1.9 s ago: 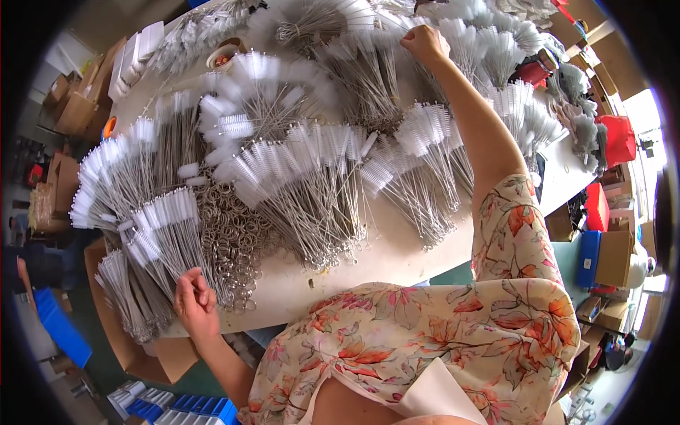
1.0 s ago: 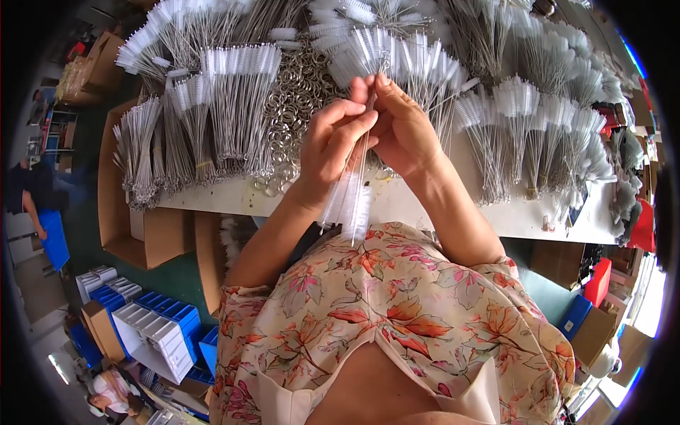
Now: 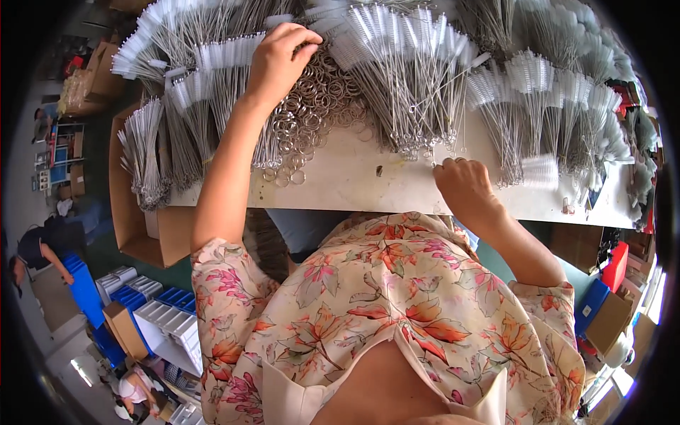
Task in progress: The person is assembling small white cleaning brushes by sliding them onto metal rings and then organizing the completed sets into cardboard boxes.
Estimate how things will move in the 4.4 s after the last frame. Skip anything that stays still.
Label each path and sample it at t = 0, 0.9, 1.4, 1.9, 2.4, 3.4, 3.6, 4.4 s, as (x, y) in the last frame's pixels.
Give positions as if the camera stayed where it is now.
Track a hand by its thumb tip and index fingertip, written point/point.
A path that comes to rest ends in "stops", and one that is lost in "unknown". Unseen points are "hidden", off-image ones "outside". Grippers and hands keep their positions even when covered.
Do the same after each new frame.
bunch of white wire brushes: (512, 171) (481, 163) (485, 161) (468, 144) (464, 136) (427, 170) (412, 170) (403, 180)
metal ring: hidden hidden (322, 86) (353, 136) (331, 140) (333, 147) (340, 186) (336, 187)
left hand: (313, 43)/(314, 34) (321, 92)/(321, 81) (319, 78)/(322, 78) (346, 134)/(355, 114) (334, 150)/(336, 113) (319, 143)/(327, 122) (186, 109)/(186, 104) (171, 133)/(171, 137)
right hand: (449, 182)/(448, 183) (399, 159)/(401, 157) (396, 140)/(395, 137) (368, 161)/(366, 153) (364, 171)/(360, 160) (343, 160)/(343, 151) (358, 186)/(348, 183) (469, 70)/(468, 77)

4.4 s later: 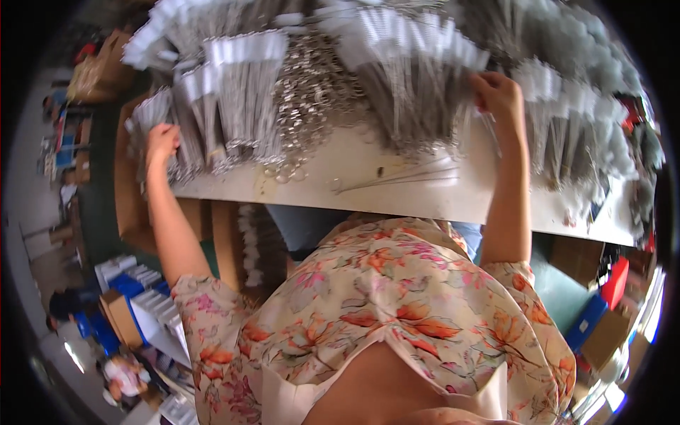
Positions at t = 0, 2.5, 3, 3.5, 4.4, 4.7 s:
bunch of white wire brushes: hidden hidden (377, 15) (402, 169) (467, 199) (481, 206)
left hand: (177, 126)/(177, 130) (229, 46)/(234, 37) (386, 54)/(372, 21) (407, 138)/(418, 117) (339, 170)/(325, 158) (333, 184)/(326, 187)

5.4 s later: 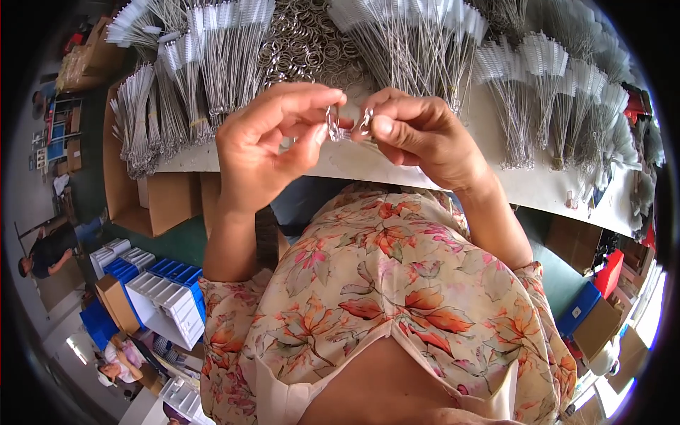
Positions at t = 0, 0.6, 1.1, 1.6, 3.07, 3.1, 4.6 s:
bunch of white wire brushes: (363, 141) (387, 142) (372, 137) (381, 151) (348, 125) (346, 122) (255, 114)
metal ring: (331, 120) (351, 119) (349, 112) (350, 107) (327, 82) (324, 81) (239, 33)
bunch of white wire brushes: (397, 130) (400, 95) (394, 99) (383, 104) (417, 137) (423, 144) (270, 106)
left hand: (320, 124)/(335, 103) (344, 120)/(352, 85) (335, 119)/(347, 83) (342, 116)/(345, 75) (314, 56)/(333, 61) (303, 47)/(332, 59) (187, 31)/(236, 20)
right hand: (376, 123)/(362, 134) (387, 93)/(392, 85) (381, 92)/(366, 96) (372, 91)/(360, 95) (372, 100)/(362, 98) (371, 102)/(361, 97) (226, 4)/(231, 21)

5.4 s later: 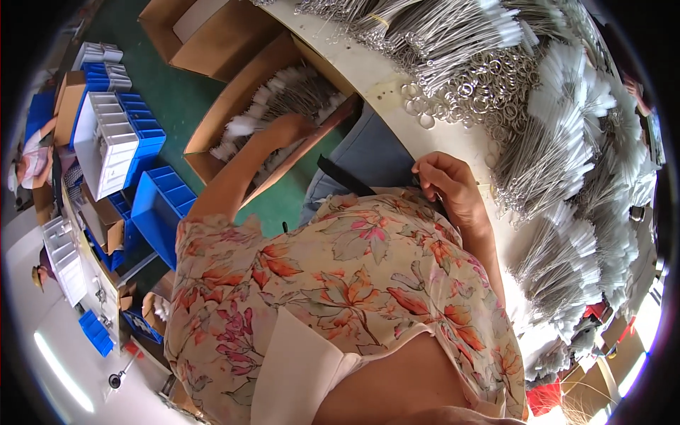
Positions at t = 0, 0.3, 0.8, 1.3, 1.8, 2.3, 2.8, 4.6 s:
bunch of white wire brushes: hidden hidden hidden hidden (563, 103) (590, 144) (607, 181) (618, 188)
left hand: (310, 133)/(314, 130) (324, 103)/(325, 94) outside outside outside (518, 17)/(512, 8) (517, 9)/(512, 4) (600, 189)/(611, 192)
right hand: (424, 165)/(415, 171) (433, 163)/(423, 167) (457, 167)/(447, 167) (592, 181)/(586, 175) (582, 106)/(577, 110) (646, 164)/(645, 165) (599, 185)/(600, 189) (615, 195)/(612, 174)

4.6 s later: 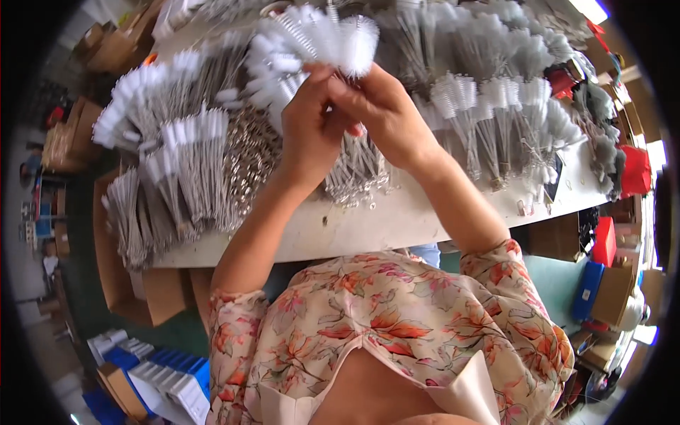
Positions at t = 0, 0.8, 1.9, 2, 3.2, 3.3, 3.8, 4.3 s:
bunch of white wire brushes: (340, 69) (369, 205) (337, 173) (327, 170) (343, 209) (350, 201) (379, 185) (299, 190)
metal ring: hidden hidden (268, 152) (274, 163) (295, 194) (295, 190) (288, 202) (285, 173)
left hand: (343, 97)/(348, 79) (334, 263)/(283, 164) (254, 159)/(259, 161) (254, 168)/(261, 168) (272, 199)/(275, 186) (271, 199)/(281, 190) (273, 213)/(273, 191) (266, 195)/(264, 169)
right hand: (330, 90)/(317, 82) (305, 228)/(303, 228) (320, 172)/(315, 171) (309, 169)/(303, 168) (298, 223)/(294, 218) (302, 226)/(294, 219) (300, 234)/(295, 228) (284, 188)/(278, 193)

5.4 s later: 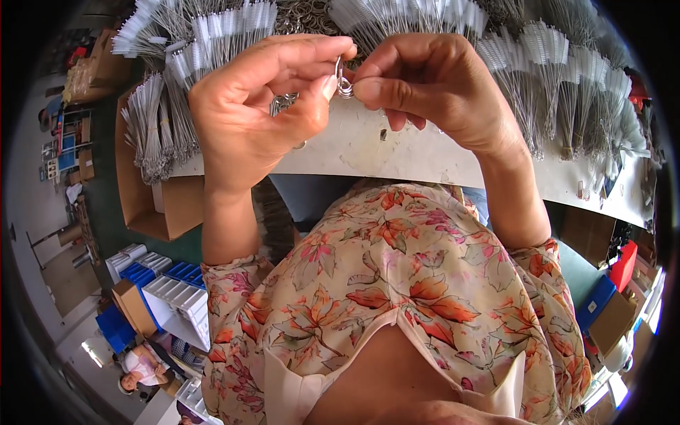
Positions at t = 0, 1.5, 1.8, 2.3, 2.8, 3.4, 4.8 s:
bunch of white wire brushes: (380, 93) (413, 145) stops
metal ring: (339, 74) (339, 159) stops
bunch of white wire brushes: hidden hidden (549, 80) (634, 135) (630, 136) outside (562, 168)
left hand: (327, 79)/(337, 43) (177, 112)/(176, 116) (165, 115)/(164, 118) (161, 116)/(163, 117) (143, 122)/(148, 116) (455, 34)/(461, 6) (329, 137)/(320, 128)
right hand: (362, 92)/(365, 99) (516, 81)/(520, 82) (544, 98)/(545, 96) (633, 134)/(629, 128) (625, 128)/(624, 133) outside (502, 161)/(502, 156)

